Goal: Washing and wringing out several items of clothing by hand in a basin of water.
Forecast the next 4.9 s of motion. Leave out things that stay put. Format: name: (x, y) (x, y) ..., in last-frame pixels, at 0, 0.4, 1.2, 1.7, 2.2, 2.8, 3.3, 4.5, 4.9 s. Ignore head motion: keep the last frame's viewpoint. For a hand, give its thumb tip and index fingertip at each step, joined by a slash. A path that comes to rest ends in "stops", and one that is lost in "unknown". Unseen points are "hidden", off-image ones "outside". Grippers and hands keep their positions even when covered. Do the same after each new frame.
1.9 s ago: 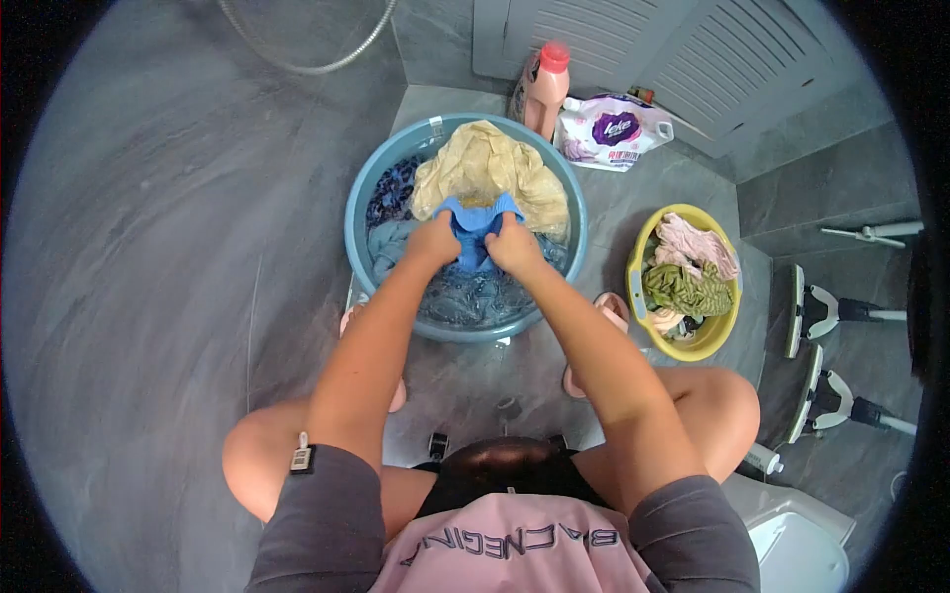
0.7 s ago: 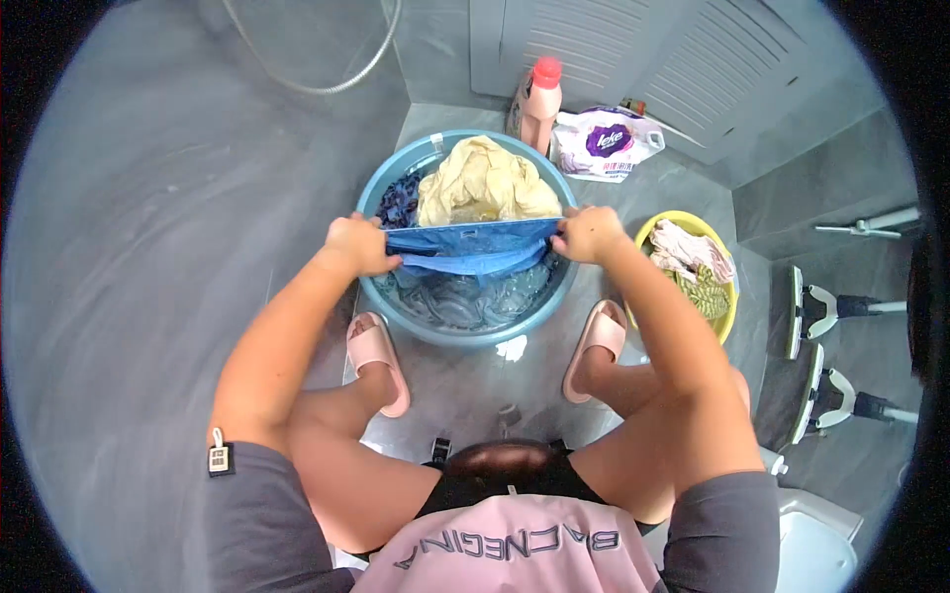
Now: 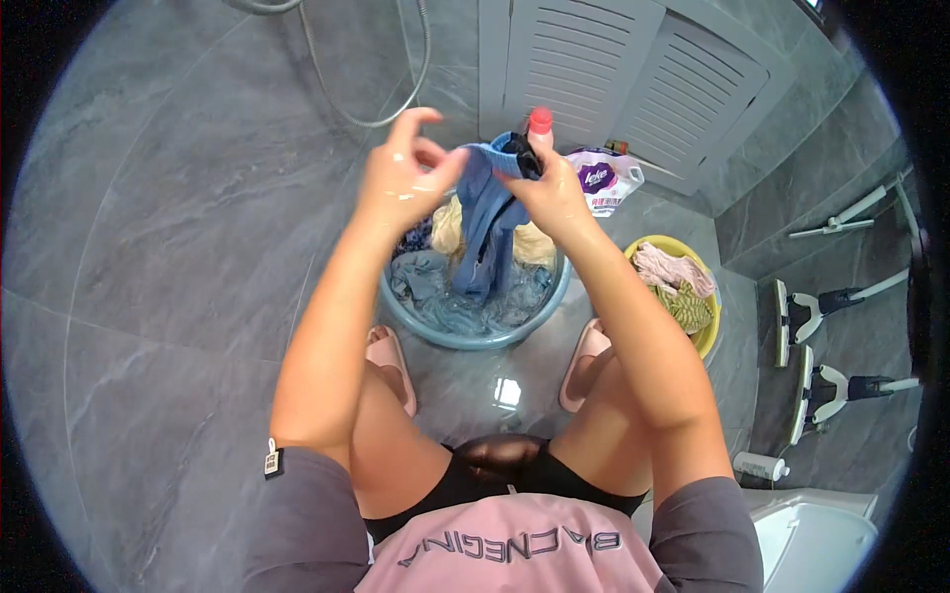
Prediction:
light blue garment: (487, 208) (495, 172) (474, 206) (489, 233) (491, 238) (476, 268) (474, 285) (459, 174) (459, 175)
left hand: (456, 161)/(437, 121) (510, 249)/(491, 224) (487, 188)/(486, 162) (471, 173)/(476, 133) (481, 147)/(484, 142) (479, 152)/(473, 165) (494, 179)/(477, 184) (514, 235)/(504, 211) (511, 239)/(498, 219)
right hand: (499, 178)/(502, 156) (537, 122)/(537, 104) (460, 262)/(467, 172) (475, 215)/(462, 205) (469, 230)/(453, 227) (432, 232)/(429, 214) (434, 233)/(437, 210) (446, 186)/(454, 153) (458, 191)/(472, 166)

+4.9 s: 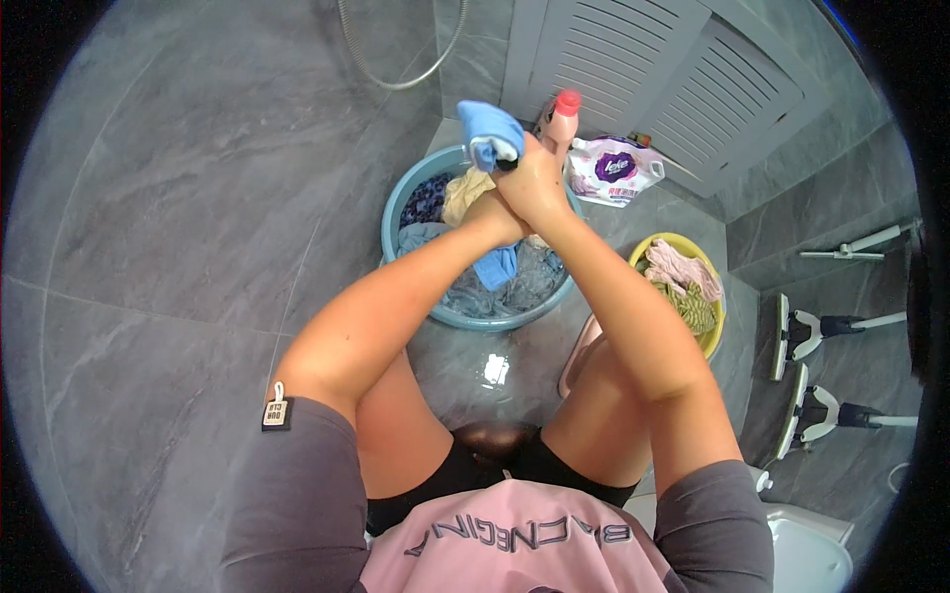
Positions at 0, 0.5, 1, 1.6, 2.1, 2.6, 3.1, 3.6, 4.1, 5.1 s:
light blue garment: (491, 148) (524, 152) (520, 161) (501, 155) (536, 142) (508, 168) (526, 172) (526, 173) (528, 150) (549, 146)
left hand: (537, 222)/(525, 199) (526, 159)/(524, 137) (520, 170)/(512, 156) (499, 163)/(486, 155) (495, 181)/(507, 161) (456, 131)/(472, 110) (492, 195)/(514, 128) (511, 191)/(517, 142) (485, 132)/(520, 104) (518, 144)/(539, 118)
right hand: (490, 165)/(507, 141) (503, 181)/(489, 177) (469, 225)/(465, 204) (469, 209)/(479, 209) (589, 110)/(537, 111) (568, 154)/(512, 149) (565, 184)/(569, 149) (550, 192)/(558, 147) (538, 148)/(505, 166) (572, 113)/(567, 112)

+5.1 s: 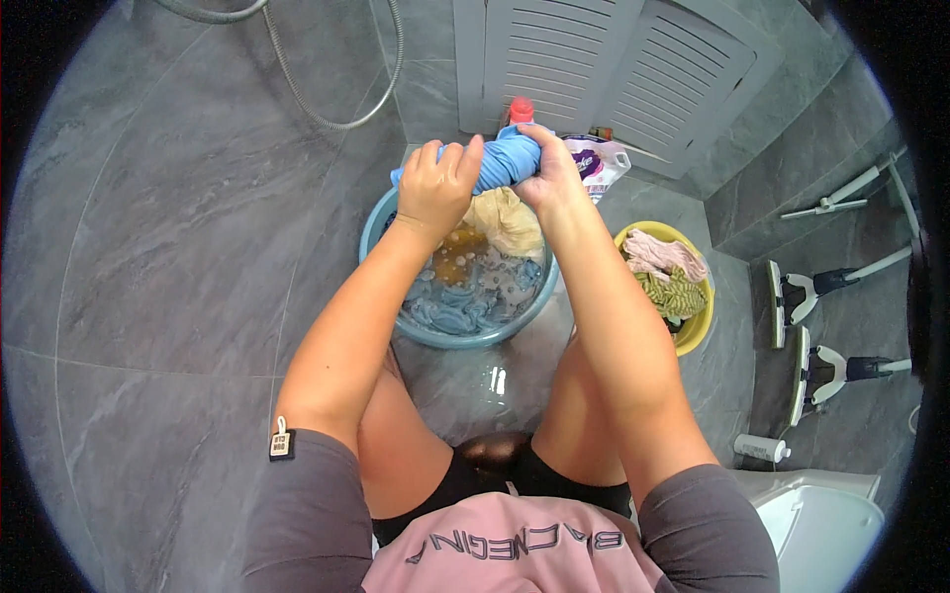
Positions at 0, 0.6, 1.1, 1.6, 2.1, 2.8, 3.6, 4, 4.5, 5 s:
light blue garment: (497, 163) (492, 204) (466, 257) (475, 326) (454, 164) (475, 169) (498, 164) (505, 147) (492, 135) (493, 147)
left hand: (466, 167)/(481, 139) (501, 215)/(486, 187) (473, 286)/(490, 264) (463, 370)/(492, 346) (459, 189)/(470, 161) (474, 182)/(465, 180) (488, 179)/(478, 171) (501, 160)/(486, 149) (488, 151)/(477, 136) (487, 163)/(474, 149)
right hand: (516, 126)/(513, 125) (512, 118)/(509, 116) (511, 119)/(508, 179) (469, 201)/(498, 265) (478, 199)/(449, 201) (424, 237)/(424, 218) (438, 215)/(438, 202) (449, 219)/(448, 229) (452, 227)/(455, 227) (437, 219)/(449, 216)

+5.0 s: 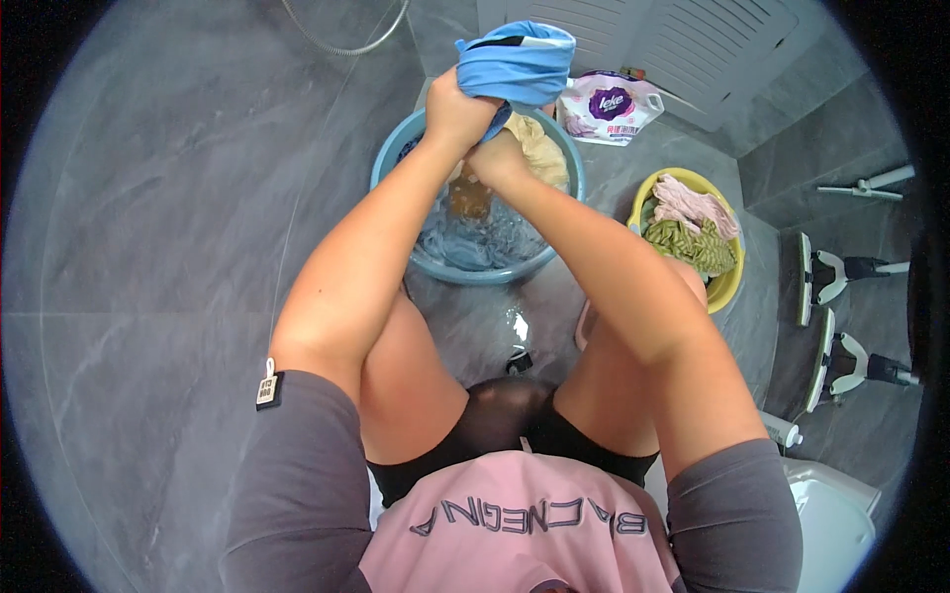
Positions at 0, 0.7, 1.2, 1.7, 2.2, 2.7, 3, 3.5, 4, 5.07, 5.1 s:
light blue garment: (514, 70) (513, 73) (564, 99) (733, 181) (698, 236) stops
navy leopard-print garment: (408, 148) (408, 148) (408, 148) (408, 148) (408, 148) (408, 148) (408, 148) (423, 158) (451, 190) (505, 157) (512, 152)
left hand: (506, 83)/(492, 69) (507, 81)/(493, 72) (551, 115)/(526, 95) (710, 203)/(720, 155) (603, 192)/(609, 152) (436, 210)/(430, 194) (416, 218)/(410, 204) (438, 174)/(434, 182) (534, 236)/(528, 246) (485, 207)/(473, 185) (481, 200)/(474, 187)
right hand: (451, 145)/(465, 143) (453, 144)/(464, 139) (542, 142)/(544, 135) (750, 179)/(745, 179) (703, 173)/(697, 177) (488, 131)/(485, 141) (462, 178)/(469, 182) (477, 189)/(476, 198) (500, 211)/(502, 216) (574, 20)/(559, 25) (580, 17)/(564, 22)

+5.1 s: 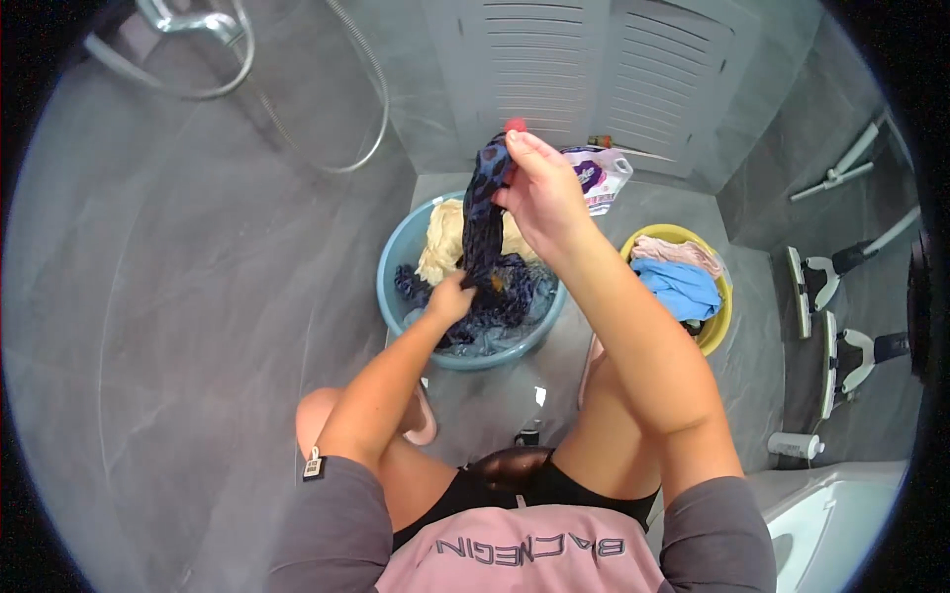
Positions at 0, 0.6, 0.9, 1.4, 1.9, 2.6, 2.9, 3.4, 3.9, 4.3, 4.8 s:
navy leopard-print garment: (485, 252) (469, 248) (465, 248) (477, 255) (478, 248) (455, 291) (459, 292) (477, 301) (478, 265) (484, 288) (483, 289)
left hand: (475, 290)/(469, 278) (405, 164)/(417, 163) (408, 160)/(422, 162) (461, 297)/(457, 275) (432, 220)/(433, 221) (464, 239)/(466, 240) (459, 247)/(461, 248) (447, 308)/(434, 312) (434, 285)/(411, 249) (452, 326)/(440, 284) (473, 336)/(465, 313)
right hand: (512, 134)/(501, 141) (492, 224)/(498, 215) (495, 243)/(496, 233) (480, 185)/(470, 183) (531, 159)/(517, 158) (480, 272)/(460, 241) (490, 280)/(477, 260) (537, 297)/(552, 265) (549, 233)/(550, 210) (528, 310)/(535, 272) (508, 330)/(500, 285)

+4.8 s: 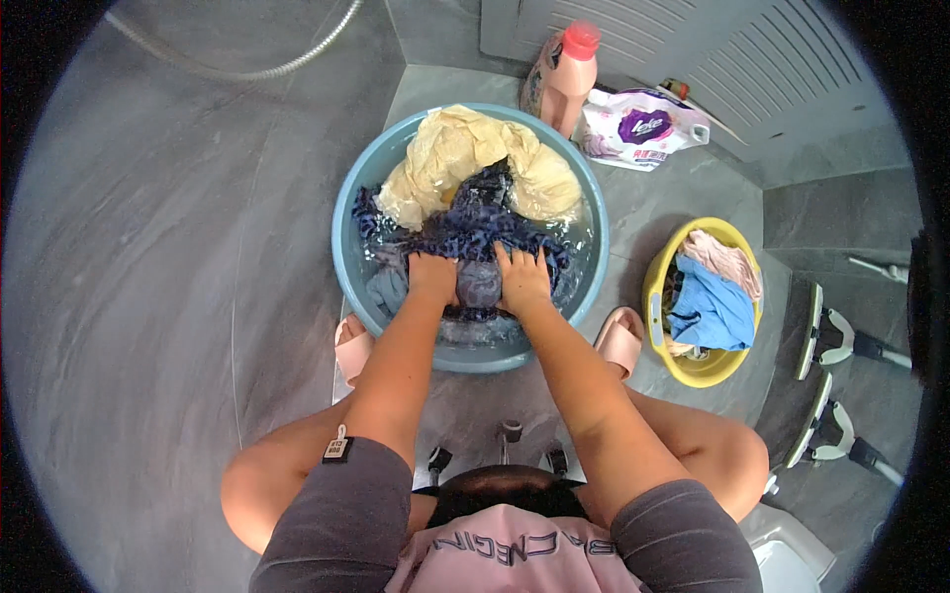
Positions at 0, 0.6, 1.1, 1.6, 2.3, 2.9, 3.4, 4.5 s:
navy leopard-print garment: (475, 245) (469, 245) (493, 259) (519, 199) (472, 232) (477, 242) (513, 237) (480, 235)
left hand: (453, 303)/(445, 268) (446, 299)/(448, 262) (422, 282)/(433, 125) (492, 141)/outside (464, 242)/(442, 231) (457, 249)/(444, 217) unknown
right hand: (500, 301)/(499, 241) (508, 270)/(507, 255) (575, 223)/(578, 124) (579, 73)/outside (500, 240)/(509, 227) (509, 238)/(516, 215) unknown

